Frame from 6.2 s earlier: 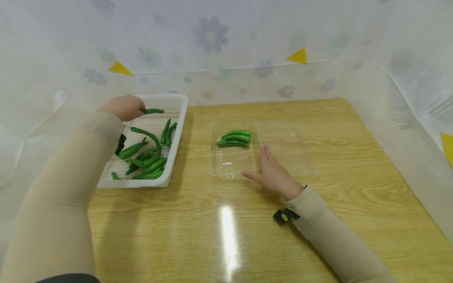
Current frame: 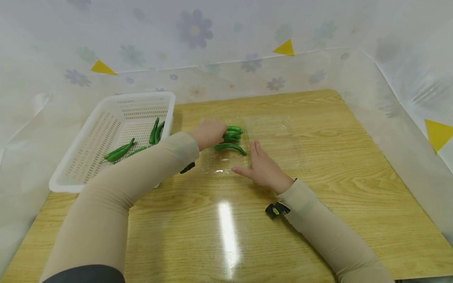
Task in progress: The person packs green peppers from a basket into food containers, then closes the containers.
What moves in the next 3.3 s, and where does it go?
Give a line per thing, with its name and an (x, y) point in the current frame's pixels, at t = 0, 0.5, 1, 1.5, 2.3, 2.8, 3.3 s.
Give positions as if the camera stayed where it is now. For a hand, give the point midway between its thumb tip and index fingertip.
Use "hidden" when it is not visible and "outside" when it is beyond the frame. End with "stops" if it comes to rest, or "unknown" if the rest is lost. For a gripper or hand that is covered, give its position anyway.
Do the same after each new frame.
left hand: (224, 140) (225, 142) (227, 142) (225, 143) (226, 150) (226, 143) unknown

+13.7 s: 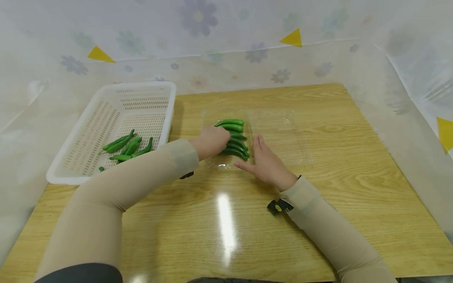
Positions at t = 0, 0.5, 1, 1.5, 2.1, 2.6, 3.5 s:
left hand: (226, 146) (227, 147) (226, 146) (221, 144) (195, 131) (177, 120) (158, 127)

